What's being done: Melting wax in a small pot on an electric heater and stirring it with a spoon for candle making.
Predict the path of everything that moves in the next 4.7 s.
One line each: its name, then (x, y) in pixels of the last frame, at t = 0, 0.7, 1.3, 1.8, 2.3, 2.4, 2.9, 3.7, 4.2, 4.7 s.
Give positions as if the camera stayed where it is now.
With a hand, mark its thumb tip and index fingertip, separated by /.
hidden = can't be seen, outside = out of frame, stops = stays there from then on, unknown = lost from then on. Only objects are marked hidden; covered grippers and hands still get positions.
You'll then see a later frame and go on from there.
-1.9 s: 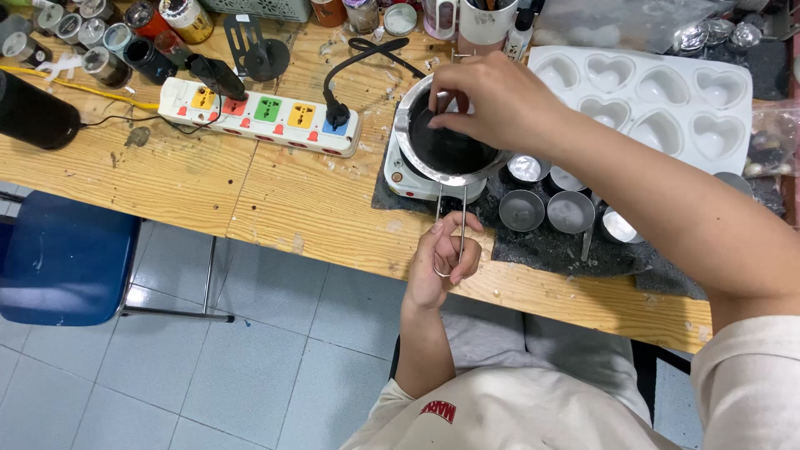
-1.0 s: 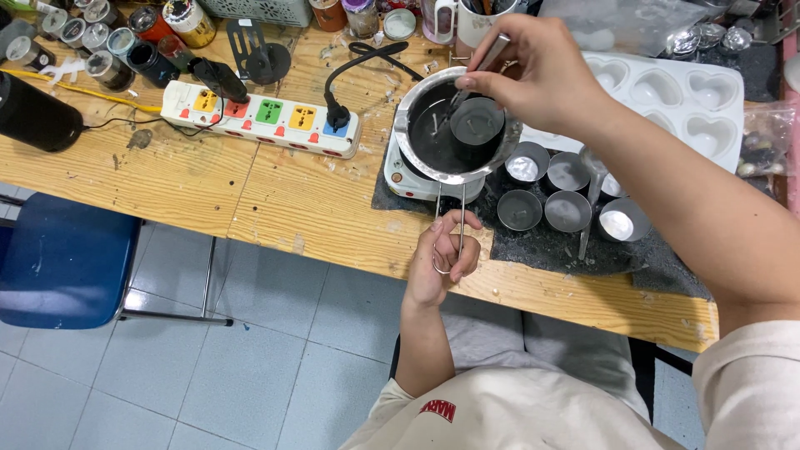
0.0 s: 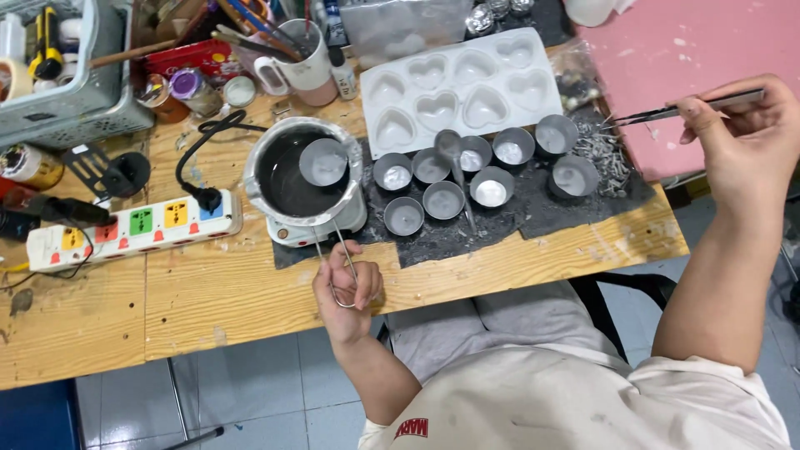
metal tweezers: (685, 108) (495, 140) (285, 176) (285, 152) (344, 131) (363, 123) (602, 92) (556, 112) (316, 183) (284, 175)
short wick piece: hidden hidden hidden hidden (322, 191) (338, 186) (533, 134) hidden hidden hidden
right hand: (691, 106)/(712, 104) (492, 145)/(507, 127) (284, 196)/(281, 177) (280, 159)/(287, 148) (339, 127)/(347, 113) (361, 118)/(370, 104) (611, 88)/(630, 87) (556, 116)/(577, 98) (317, 205)/(316, 184) (283, 190)/(279, 173)

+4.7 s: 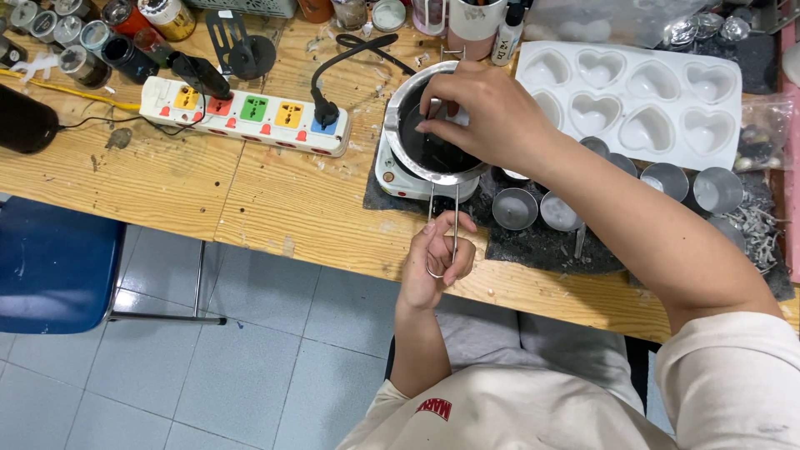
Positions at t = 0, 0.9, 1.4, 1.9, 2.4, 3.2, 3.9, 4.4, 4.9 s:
metal tweezers: (432, 115) (464, 89) (442, 106) (474, 121) (451, 121) (439, 102) (445, 90) (528, 74) (623, 103)
short wick piece: hidden hidden hidden hidden hidden hidden (410, 133) (462, 120) (538, 133)
right hand: (424, 130)/(430, 111) (448, 112)/(458, 97) (427, 123)/(432, 106) (464, 142)/(470, 119) (439, 137)/(448, 121) (423, 115)/(435, 102) (438, 90)/(452, 82) (526, 70)/(546, 62) (628, 93)/(648, 95)

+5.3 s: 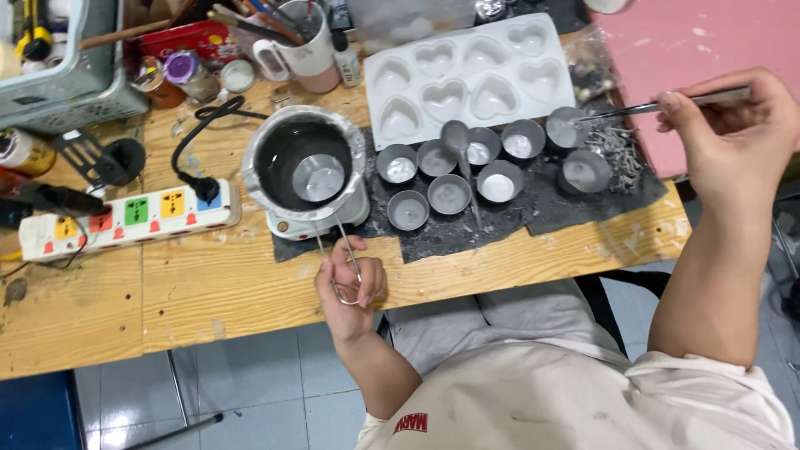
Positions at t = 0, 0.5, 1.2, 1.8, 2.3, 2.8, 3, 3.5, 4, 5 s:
metal tweezers: (662, 106) (638, 119) (328, 167) (326, 158) (335, 144) (335, 160) (338, 165) (325, 179) (337, 184) (351, 124)
right hand: (672, 102)/(692, 98) (641, 118)/(657, 114) (326, 176)/(327, 158) (323, 168)/(324, 155) (332, 152)/(333, 140) (334, 164)/(331, 157) (337, 168)/(333, 160) (339, 180)/(329, 176) (347, 185)/(340, 181) (350, 122)/(355, 120)

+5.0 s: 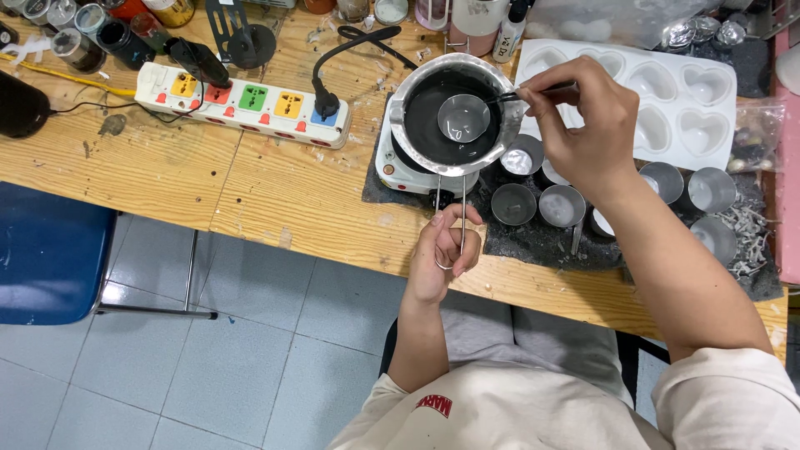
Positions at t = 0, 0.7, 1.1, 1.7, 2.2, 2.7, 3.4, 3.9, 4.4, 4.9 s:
metal tweezers: (531, 93) (482, 105) (470, 104) (491, 106) (485, 139) (485, 143) (526, 62) (468, 76) (510, 74) (496, 85)
small metal cup: (462, 119) (458, 113) (451, 117) (452, 133) (448, 145) (446, 148) (460, 136) stops
round gray wax disc: hidden hidden hidden hidden hidden hidden (462, 98) (424, 121) (418, 134) (418, 134)
right hand: (529, 90)/(540, 90) (473, 116)/(483, 102) (463, 111)/(472, 98) (489, 109)/(494, 100) (489, 137)/(493, 129) (491, 141)/(495, 136) (527, 58)/(545, 54) (462, 74)/(474, 70) (498, 77)/(505, 63) (479, 91)/(492, 75)

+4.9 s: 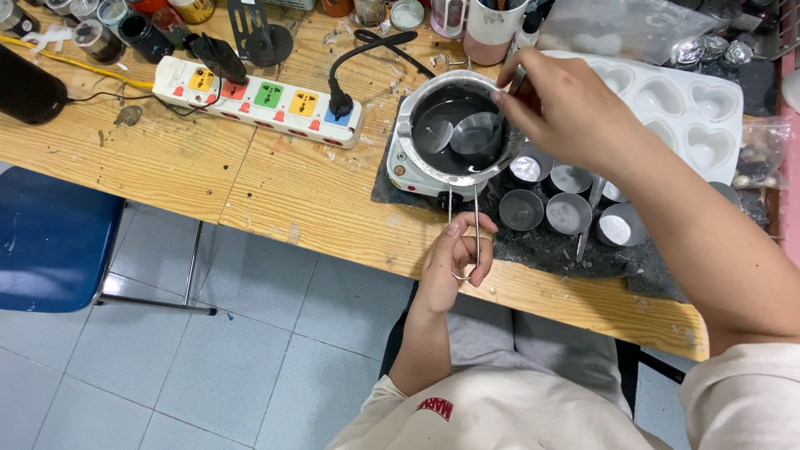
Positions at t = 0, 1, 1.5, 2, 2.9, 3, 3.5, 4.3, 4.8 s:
metal tweezers: (512, 90) (515, 129) (517, 156) (514, 172) (515, 169) (515, 171) (577, 106) (625, 115) (780, 179)
small metal cup: (478, 135) (480, 107) (481, 125) (475, 143) (474, 140) (473, 140) (501, 110) (536, 124) (666, 159)
left hand: (451, 221)/(492, 230) (446, 221)/(489, 230) (438, 217)/(483, 226) (428, 211)/(472, 222) (430, 210)/(474, 223) (430, 210)/(474, 223) (432, 212)/(475, 224) (443, 221)/(481, 230) (435, 218)/(474, 232)
right hand: (496, 95)/(509, 80) (534, 143)/(506, 140) (522, 174)/(517, 176) (525, 198)/(517, 200) (522, 195)/(517, 197) (521, 198)/(517, 197) (583, 94)/(593, 89) (629, 105)/(642, 99) outside

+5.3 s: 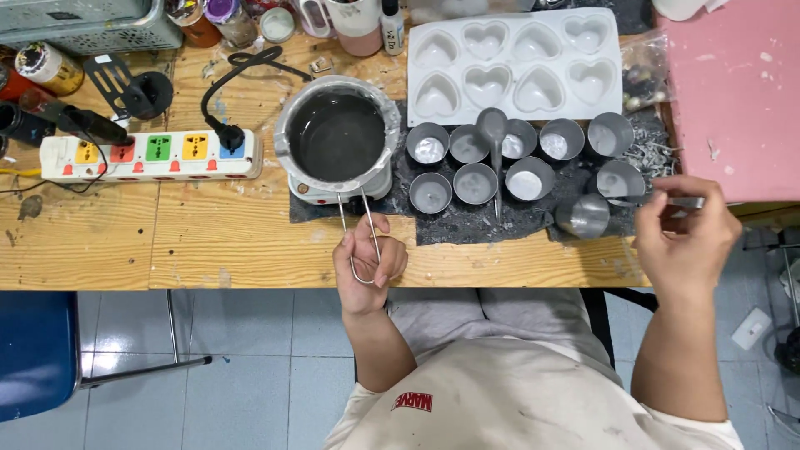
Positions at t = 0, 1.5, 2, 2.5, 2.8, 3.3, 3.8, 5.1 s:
steel melting pot with wire handle: (336, 134) (349, 135) (350, 138) (353, 138) (352, 138) (350, 140) (352, 140) (345, 141)
metal tweezers: (656, 202) (624, 156) (403, 128) (352, 126) (371, 136) (342, 135) (356, 103) (429, 89)
small metal cup: (582, 216) (572, 200) stops
left hand: (345, 230)/(384, 232) (375, 241)/(386, 212) (390, 254)/(390, 220) (393, 256)/(394, 223) (393, 258)/(394, 224) (396, 258)/(395, 224) (393, 258)/(394, 224) (386, 254)/(391, 220)
right hand: (658, 195)/(664, 196) (630, 158)/(631, 151) (393, 138)/(386, 118) (354, 141)/(349, 125) (368, 154)/(367, 139) (334, 149)/(337, 131) (343, 116)/(350, 99) (432, 73)/(442, 59)

